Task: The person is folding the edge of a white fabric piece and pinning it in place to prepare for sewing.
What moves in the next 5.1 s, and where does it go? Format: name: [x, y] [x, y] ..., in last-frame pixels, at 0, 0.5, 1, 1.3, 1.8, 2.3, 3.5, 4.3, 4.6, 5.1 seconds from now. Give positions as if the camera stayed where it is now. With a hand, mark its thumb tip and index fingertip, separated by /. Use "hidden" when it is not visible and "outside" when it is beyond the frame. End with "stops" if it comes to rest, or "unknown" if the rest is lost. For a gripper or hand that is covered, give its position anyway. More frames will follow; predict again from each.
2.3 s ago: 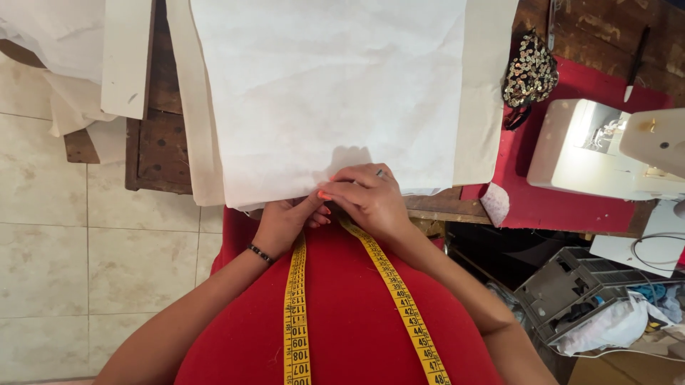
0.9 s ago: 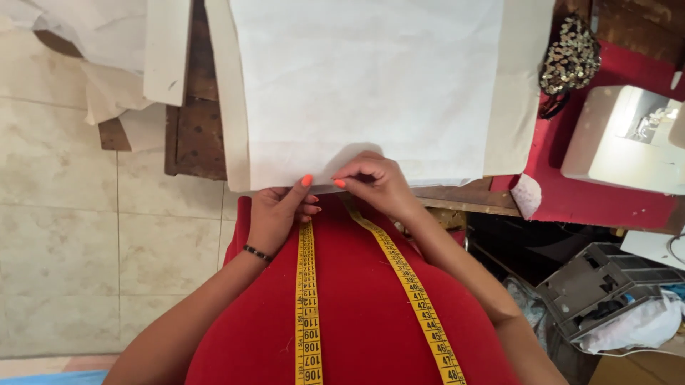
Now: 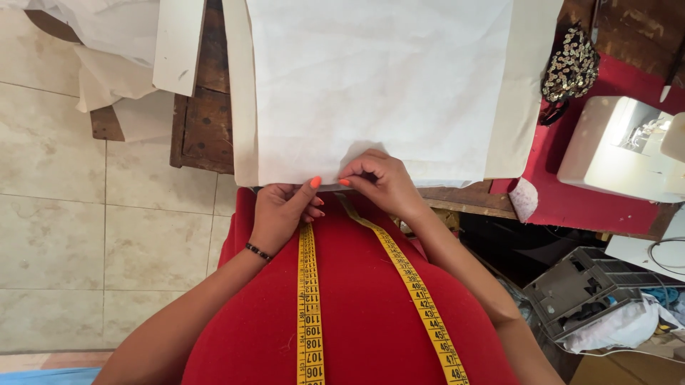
white fabric piece: [375, 86] [374, 83] [377, 82] [377, 83] [375, 72] [360, 65] [365, 64] [368, 68] stops
sewing needle with thread: [335, 181] [330, 178] [448, 183] [518, 186] hidden hidden hidden hidden hidden hidden
left hand: [318, 181]/[317, 196] [329, 182]/[329, 194] [313, 181]/[315, 204] [310, 183]/[310, 201] [282, 175]/[288, 190] [274, 177]/[278, 191] [278, 169]/[283, 186] [279, 175]/[282, 190] [278, 180]/[284, 193] [282, 184]/[289, 193]
right hand: [341, 180]/[340, 174] [333, 184]/[332, 172] [589, 153]/[588, 141] [587, 166]/[586, 161] [306, 163]/[304, 157] [304, 176]/[305, 168] [307, 184]/[307, 177] [303, 186]/[304, 179] [303, 185]/[304, 178] [301, 179]/[303, 175]

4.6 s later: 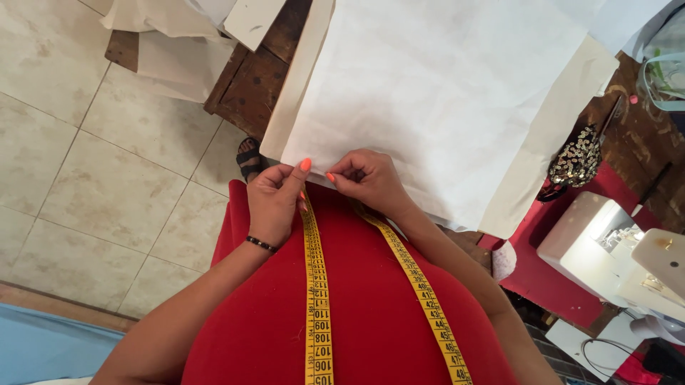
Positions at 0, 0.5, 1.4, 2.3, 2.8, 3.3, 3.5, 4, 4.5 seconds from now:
white fabric piece: [431, 94] [434, 96] [428, 92] [432, 105] [430, 99] [440, 82] [455, 82] [666, 100] [465, 105]
left hand: [307, 163]/[306, 178] [310, 168]/[312, 180] [306, 166]/[307, 180] [317, 166]/[314, 185] [293, 160]/[301, 174] [309, 181]/[302, 169] [336, 175]/[303, 170] [438, 96]/[487, 69] [364, 81]/[387, 98]
right hand: [328, 177]/[330, 171] [330, 171]/[331, 168] [515, 130]/[511, 127] [654, 254]/[660, 249] [414, 163]/[406, 166] [339, 166]/[334, 156] [363, 158]/[355, 149] outside [462, 223]/[475, 211]

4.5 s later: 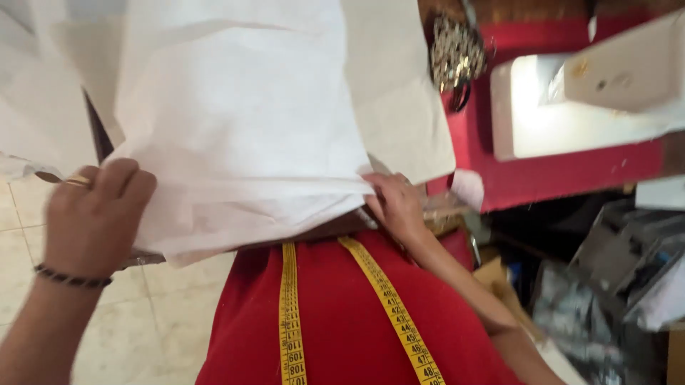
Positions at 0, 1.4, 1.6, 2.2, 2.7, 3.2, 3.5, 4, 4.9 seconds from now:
white fabric piece: [241, 123] [256, 141] [255, 142] [250, 141] [250, 142] [244, 143] [246, 142] [229, 140] [221, 146]
left hand: [111, 194]/[134, 193] [332, 201]/[332, 190] [335, 201]/[337, 190] [304, 193]/[303, 190] [325, 206]/[325, 188] [313, 196]/[311, 194] [298, 203]/[294, 199] [318, 198]/[314, 206] [310, 199]/[306, 210]
right hand: [369, 192]/[370, 175] [359, 196]/[357, 191] [359, 196]/[358, 191] [358, 193]/[358, 193] [357, 193]/[359, 194] [356, 193]/[359, 198] [354, 196]/[358, 198] [344, 203]/[345, 204] [317, 203]/[315, 192]

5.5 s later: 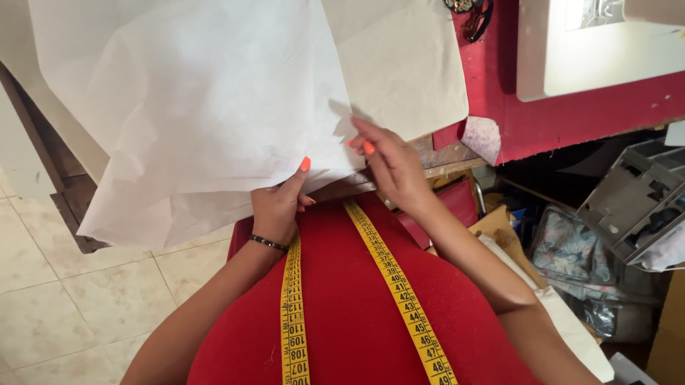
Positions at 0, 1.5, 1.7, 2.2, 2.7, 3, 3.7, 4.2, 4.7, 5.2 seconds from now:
white fabric piece: [198, 107] [208, 110] [207, 110] [206, 113] [203, 113] [215, 106] [209, 96] [212, 86] stops
sewing needle with thread: hidden hidden hidden hidden hidden hidden [383, 180] [376, 159] [477, 193] [519, 197]
left hand: [303, 170]/[298, 180] [324, 177]/[313, 171] [317, 176]/[309, 169] [323, 170]/[318, 166] [326, 170]/[322, 177] [321, 172]/[314, 171] [317, 168]/[310, 156] [304, 160]/[299, 149] [301, 162]/[296, 157] [310, 155]/[295, 198]
right hand: [366, 148]/[349, 129] [347, 168]/[345, 165] [352, 170]/[350, 167] [348, 173]/[348, 170] [331, 179]/[327, 170] [401, 148]/[391, 146] [392, 189]/[399, 175] [387, 160]/[381, 152] [551, 191]/[555, 169] [601, 200]/[615, 180]

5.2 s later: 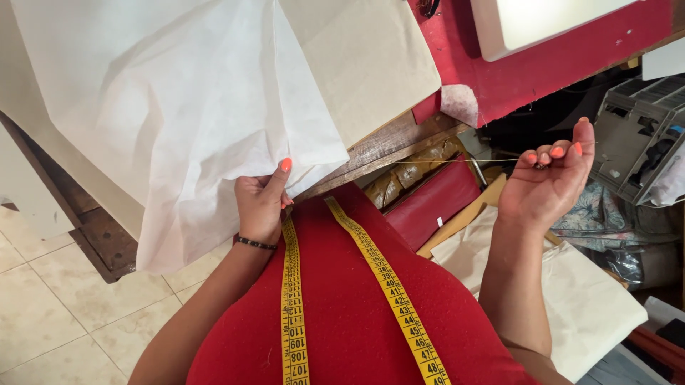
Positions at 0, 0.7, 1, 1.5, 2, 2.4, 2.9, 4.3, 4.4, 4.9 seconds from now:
white fabric piece: [187, 112] [189, 114] [186, 114] [207, 128] [215, 122] [212, 118] [206, 114] [216, 135] [212, 132] [195, 149]
sewing needle with thread: [498, 160] [523, 149] hidden hidden hidden hidden hidden hidden hidden hidden
left hand: [289, 160]/[283, 204] [284, 167]/[283, 170] [299, 167]/[306, 188] [317, 162]/[326, 179] [231, 178]/[247, 193] [241, 204]/[233, 194] [181, 202]/[184, 199] [132, 242]/[121, 218] [171, 251]/[142, 214] [319, 206]/[314, 189]
right hand: [573, 147]/[583, 125] [590, 140]/[592, 123] [340, 171]/[339, 147] [331, 145]/[317, 126] [313, 147]/[305, 131] [309, 164]/[302, 152] [320, 160]/[314, 151] [376, 181]/[382, 161] [381, 185]/[388, 161] [351, 186]/[349, 174]

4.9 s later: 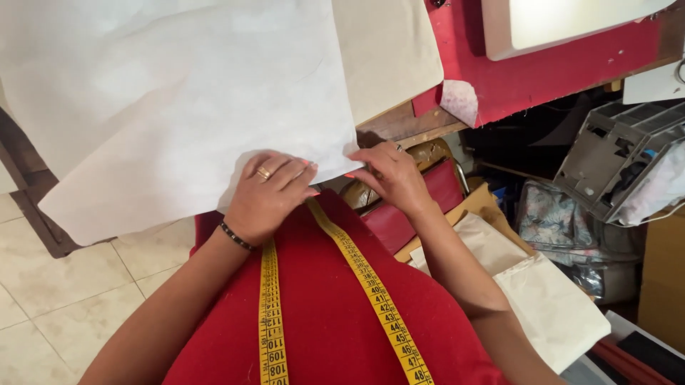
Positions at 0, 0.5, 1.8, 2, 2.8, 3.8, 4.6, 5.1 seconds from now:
white fabric piece: [187, 107] [181, 119] [190, 113] [190, 107] [202, 111] [192, 115] [195, 108] [190, 101]
left hand: [318, 185]/[315, 166] [306, 177]/[307, 174] [300, 180]/[295, 176] [320, 204]/[315, 206] [323, 174]/[324, 178] [300, 173]/[304, 182] [226, 202]/[227, 200] [98, 242]/[36, 236]
right hand: [352, 167]/[352, 154] [352, 165]/[352, 161] [356, 166]/[354, 163] [357, 166]/[356, 165] [501, 225]/[487, 211] [353, 165]/[356, 174] [357, 168]/[360, 170] [358, 161]/[363, 178]

